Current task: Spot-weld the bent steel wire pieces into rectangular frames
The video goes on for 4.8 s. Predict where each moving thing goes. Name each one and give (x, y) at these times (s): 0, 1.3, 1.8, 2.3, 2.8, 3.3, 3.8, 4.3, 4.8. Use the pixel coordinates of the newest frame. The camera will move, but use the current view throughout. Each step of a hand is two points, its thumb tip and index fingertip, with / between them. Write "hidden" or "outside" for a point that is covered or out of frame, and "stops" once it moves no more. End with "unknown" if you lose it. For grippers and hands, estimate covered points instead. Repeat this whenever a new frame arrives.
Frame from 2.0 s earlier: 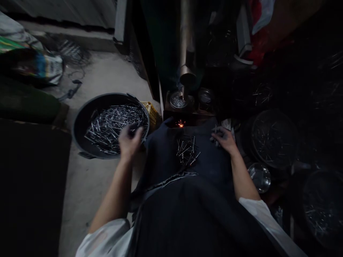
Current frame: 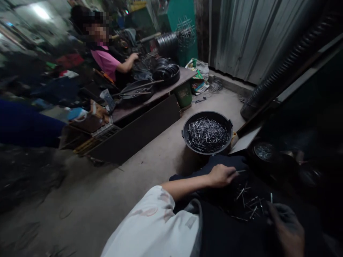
bent steel wire frame: (238, 172) (254, 171) (256, 170) (263, 168) (268, 167) (269, 168) (267, 166) (278, 149) (264, 146)
small bunch of short straight steel rods: (271, 202) (283, 189) (285, 189) (291, 185) (295, 184) (294, 181) (298, 181) (317, 172) (324, 208)
left hand: (237, 175)/(235, 179) (277, 183)/(273, 182) (281, 182)/(278, 181) (286, 176)/(281, 176) (289, 172)/(286, 174) (289, 172)/(285, 173) (293, 166)/(287, 166) (301, 152)/(295, 153) (280, 149)/(273, 149)
right hand: (265, 201)/(270, 204) (275, 195)/(278, 182) (277, 194)/(280, 181) (281, 189)/(285, 176) (286, 186)/(290, 173) (285, 185)/(290, 172) (289, 177)/(294, 175) (308, 166)/(303, 168) (322, 203)/(318, 201)

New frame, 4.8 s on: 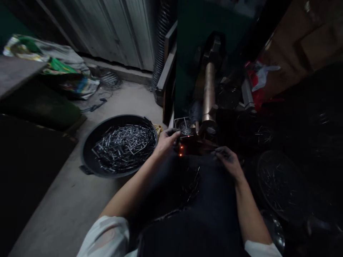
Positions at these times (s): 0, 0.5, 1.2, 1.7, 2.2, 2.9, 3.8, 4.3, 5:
bent steel wire frame: (182, 126) (151, 135) (99, 150) stops
bent steel wire frame: hidden hidden (195, 168) (178, 171) (195, 162) (195, 150) (194, 143) stops
small bunch of short straight steel rods: (219, 153) (226, 169) (225, 171) (222, 176) (201, 174) (201, 162) (200, 154) stops
left hand: (183, 131)/(181, 132) (169, 153)/(164, 151) (194, 179)/(193, 177) (172, 175)/(168, 178) (194, 172)/(188, 170) (193, 160)/(189, 159) (192, 152)/(189, 152) (189, 148)/(190, 151) (192, 150)/(188, 150)
right hand: (217, 152)/(216, 150) (221, 166)/(224, 165) (219, 174)/(224, 163) (215, 179)/(218, 170) (196, 179)/(195, 167) (198, 168)/(197, 155) (198, 160)/(196, 148) stops

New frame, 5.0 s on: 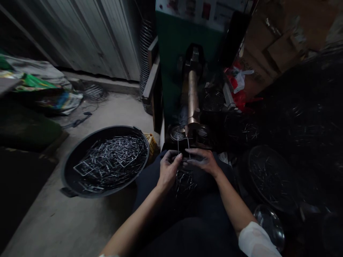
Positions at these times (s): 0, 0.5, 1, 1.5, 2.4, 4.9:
bent steel wire frame: (183, 146) (183, 144) (181, 127) (172, 133) hidden hidden
left hand: (182, 154)/(179, 155) (183, 152)/(179, 154) (183, 132)/(178, 135) (172, 138)/(167, 139) (196, 190)/(190, 187) unknown
right hand: (188, 162)/(186, 151) (187, 159)/(187, 147) (192, 136)/(192, 138) (208, 148)/(207, 149) (267, 219)/(270, 221) unknown

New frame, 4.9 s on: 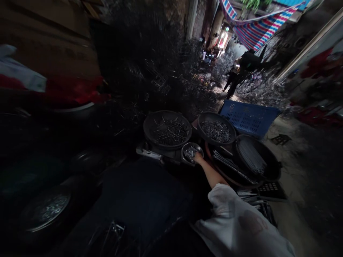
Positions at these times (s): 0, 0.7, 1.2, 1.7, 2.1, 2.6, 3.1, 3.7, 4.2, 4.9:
handful of short straight steel rods: hidden (156, 160) (101, 236) outside (70, 253) (70, 251) outside outside outside outside

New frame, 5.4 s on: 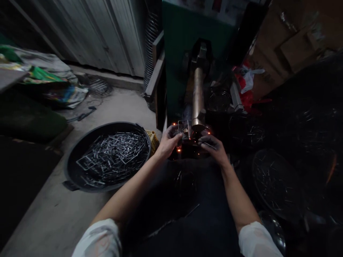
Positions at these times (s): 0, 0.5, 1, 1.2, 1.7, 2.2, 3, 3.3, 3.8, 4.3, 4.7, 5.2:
bent steel wire frame: hidden hidden (188, 181) (180, 181) (186, 165) (186, 155) (186, 146) (185, 144) (185, 129) (156, 142) hidden hidden
handful of short straight steel rods: (208, 144) (228, 173) (231, 171) (230, 170) (196, 182) (199, 174) (199, 163) (200, 155) (204, 141) (223, 164) (223, 177) (225, 181)
left hand: (185, 134)/(181, 127) (141, 159)/(132, 153) (188, 196)/(186, 199) (178, 189)/(177, 194) (186, 173)/(182, 172) (185, 164)/(183, 163) (186, 155)/(183, 154) (186, 149)/(182, 149) (187, 133)/(182, 134) (165, 140)/(160, 141) (171, 175)/(167, 174) (184, 201)/(184, 204)
right hand: (201, 145)/(201, 141) (222, 172)/(226, 171) (222, 172)/(226, 172) (221, 172)/(224, 170) (189, 183)/(186, 172) (190, 174)/(188, 164) (191, 165)/(187, 155) (192, 156)/(192, 149) (195, 139)/(195, 140) (216, 163)/(213, 160) (216, 175)/(215, 172) (218, 178)/(222, 168)

